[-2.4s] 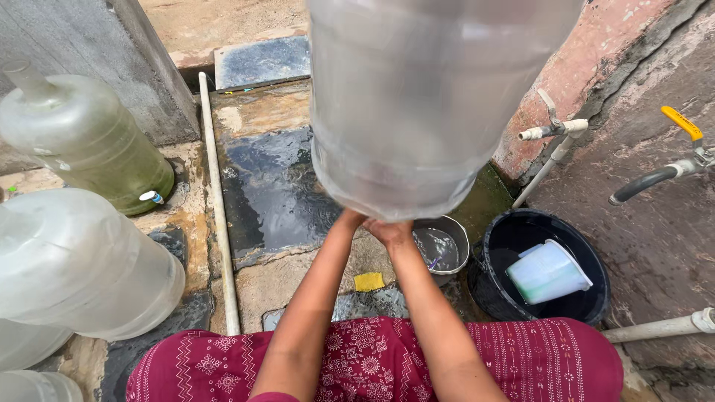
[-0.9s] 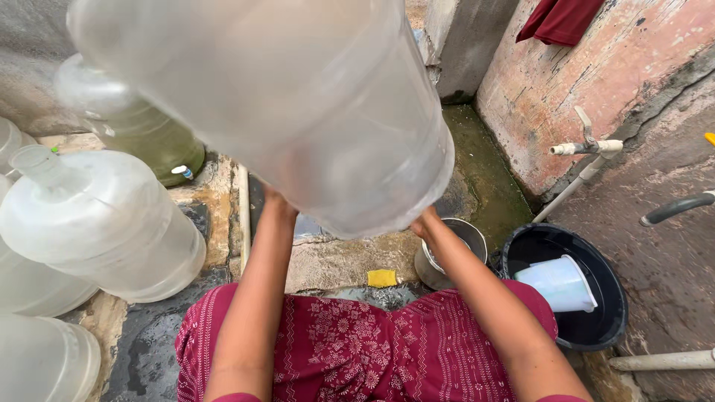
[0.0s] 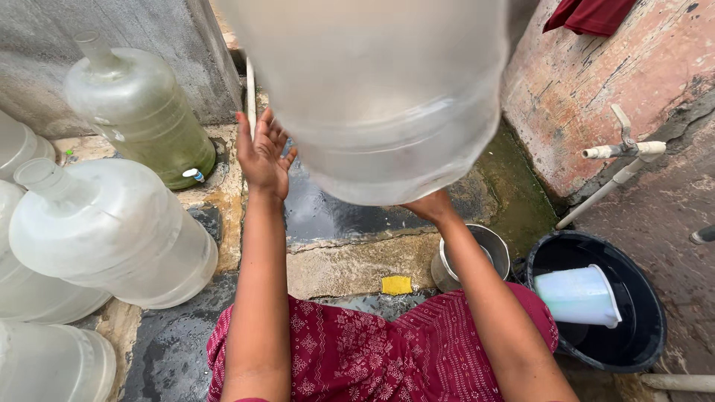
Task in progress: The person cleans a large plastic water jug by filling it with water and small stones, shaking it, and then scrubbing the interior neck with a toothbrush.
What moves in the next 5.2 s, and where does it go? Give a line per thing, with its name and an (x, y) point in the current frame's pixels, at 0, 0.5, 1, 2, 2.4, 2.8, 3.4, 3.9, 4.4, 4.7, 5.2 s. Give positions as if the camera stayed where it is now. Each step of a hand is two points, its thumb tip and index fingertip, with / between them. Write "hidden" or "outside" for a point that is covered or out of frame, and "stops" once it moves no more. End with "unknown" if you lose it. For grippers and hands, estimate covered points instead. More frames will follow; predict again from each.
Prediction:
large clear plastic water jug: (380, 84) (418, 103) (266, 112) (301, 98) (404, 104) (270, 97) (497, 305) outside outside outside outside
left hand: (235, 121)/(259, 100) (237, 127)/(292, 95) (185, 136)/(235, 108) (180, 137)/(224, 90) (217, 117)/(245, 93) (224, 137)/(238, 110) (629, 370)/(644, 261) outside outside (492, 324)/(503, 282) (26, 348)/outside
right hand: (385, 198)/(397, 164) (401, 181)/(418, 152) (388, 204)/(397, 174) (385, 186)/(409, 152) (388, 199)/(405, 168) (407, 176)/(437, 137) unknown

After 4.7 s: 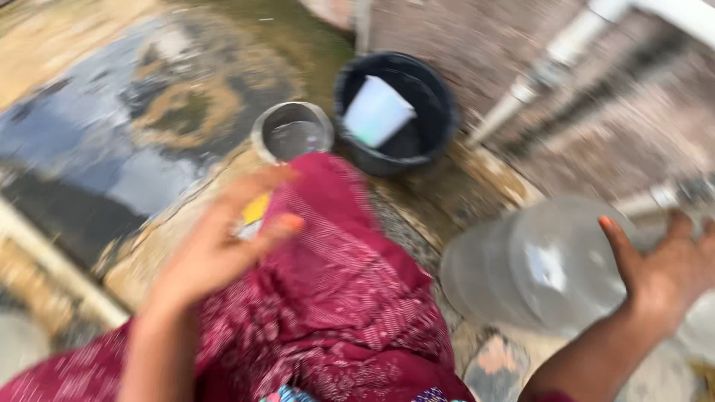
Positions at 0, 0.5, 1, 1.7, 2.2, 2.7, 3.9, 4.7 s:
large clear plastic water jug with a dark scuff: outside outside outside outside (150, 160) (126, 142) (106, 127) (139, 144)
handful of small dark stones: hidden hidden hidden hidden hidden hidden (317, 145) (332, 126)
left hand: (293, 231)/(286, 183) outside outside outside (134, 86)/(131, 78) (155, 106)/(148, 98) (159, 103)/(123, 79) (193, 96)/(150, 79)

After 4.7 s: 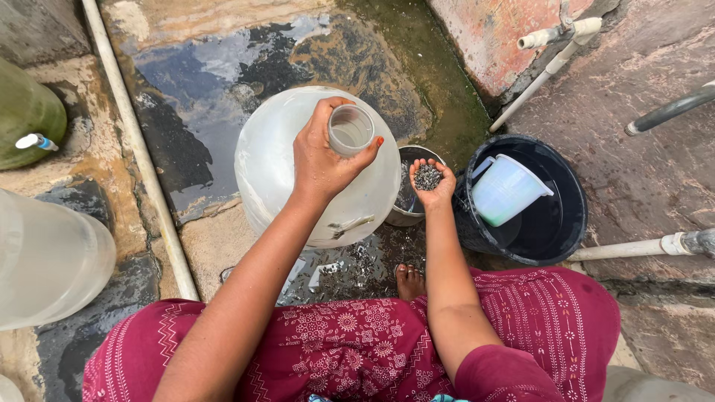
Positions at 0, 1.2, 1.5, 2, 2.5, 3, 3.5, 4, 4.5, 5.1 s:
large clear plastic water jug with a dark scuff: (318, 168) (352, 170) (349, 170) (349, 171) (350, 169) (348, 161) (336, 138) (337, 140) (338, 152) (337, 168)
handful of small dark stones: (428, 176) (484, 96) (482, 93) (477, 101) (481, 111) hidden hidden hidden hidden hidden
handful of small dark stones: hidden hidden hidden hidden hidden hidden hidden hidden (421, 180) (467, 136)
left hand: (381, 139)/(350, 110) (457, 134)/(443, 102) (462, 133)/(446, 105) (461, 134)/(446, 105) (457, 137)/(444, 99) (432, 133)/(413, 96) (395, 109)/(376, 79) (394, 104)/(375, 76) (409, 112)/(390, 80) (420, 128)/(401, 94)
right hand: (438, 164)/(432, 160) (522, 67)/(500, 69) (518, 64)/(489, 68) (531, 65)/(479, 65) (525, 64)/(503, 78) (407, 164)/(400, 162) (374, 187)/(377, 183) (382, 190)/(381, 186) (428, 161)/(422, 162) (483, 119)/(479, 111)

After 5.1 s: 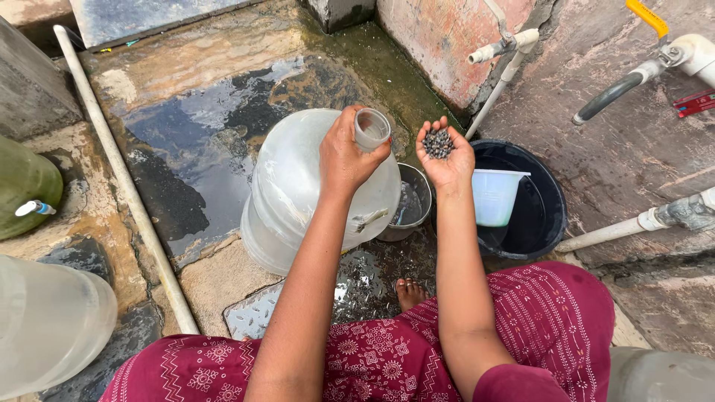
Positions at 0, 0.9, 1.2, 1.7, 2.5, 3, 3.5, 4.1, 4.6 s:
large clear plastic water jug with a dark scuff: (320, 188) (331, 188) (329, 188) (320, 178) (302, 162) (274, 199) (272, 219) (260, 224) (258, 213)
handful of small dark stones: (438, 144) (426, 115) (429, 115) hidden hidden hidden hidden hidden hidden
purple and light blue toothbrush: hidden hidden hidden hidden hidden (401, 182) (361, 109) (259, 161) (255, 160)
left hand: (387, 141)/(365, 114) (424, 141)/(398, 118) (424, 142)/(399, 113) (399, 142)/(381, 110) (349, 127)/(327, 103) (292, 154)/(266, 135) (299, 176)/(275, 153) (283, 190)/(270, 153) (275, 181)/(270, 140)
right hand: (449, 128)/(445, 121) (462, 84)/(420, 81) (467, 88)/(426, 82) (462, 117)/(440, 117) (383, 207)/(401, 193) (412, 187)/(412, 183) (378, 111)/(375, 97) (252, 157)/(256, 149) (242, 116)/(250, 126)

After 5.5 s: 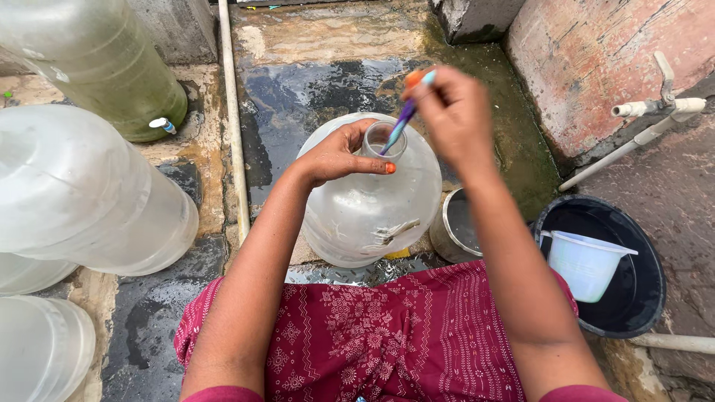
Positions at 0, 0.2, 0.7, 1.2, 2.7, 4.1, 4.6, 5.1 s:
purple and light blue toothbrush: (402, 121) (403, 119) (409, 120) (411, 116) (408, 144) (411, 126) (406, 143) (401, 148)
left hand: (389, 173)/(399, 138) (392, 176)/(402, 139) (397, 177)/(405, 139) (406, 166)/(398, 120) (397, 178)/(410, 121) (375, 196)/(366, 125) (362, 193)/(379, 138) (381, 210)/(381, 132)
right hand: (417, 81)/(409, 84) (409, 82)/(402, 91) (418, 82)/(411, 89) (417, 83)/(411, 89) (406, 101)/(408, 113) (423, 84)/(415, 96) (407, 102)/(403, 110) (394, 105)/(399, 119)

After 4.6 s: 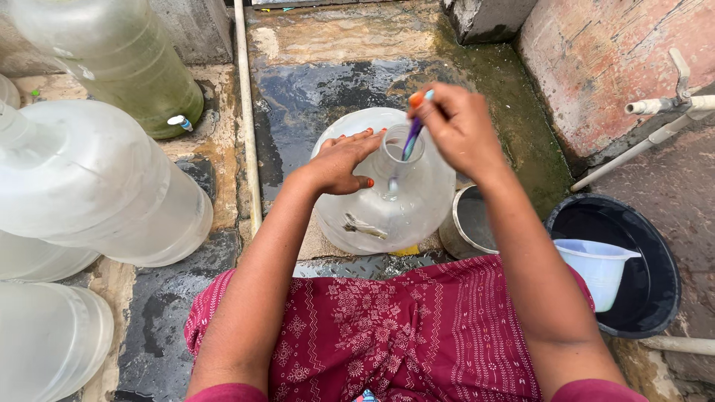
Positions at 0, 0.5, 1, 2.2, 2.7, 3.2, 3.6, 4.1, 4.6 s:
purple and light blue toothbrush: (412, 137) (408, 143) (405, 147) (414, 146) (409, 162) (415, 146) (423, 146) (416, 128) (412, 156)
left hand: (370, 189)/(386, 134) (389, 206)/(389, 128) (376, 198)/(388, 128) (381, 199)/(394, 131) (398, 208)/(405, 138) (400, 211)/(405, 140) (410, 199)/(406, 139) (388, 213)/(387, 130) (396, 209)/(400, 134)
right hand: (414, 97)/(410, 105) (401, 100)/(406, 114) (402, 106)/(406, 117) (408, 107)/(410, 125) (403, 126)/(407, 130) (419, 104)/(419, 125) (430, 100)/(426, 124) (428, 94)/(417, 114) (408, 112)/(412, 129)

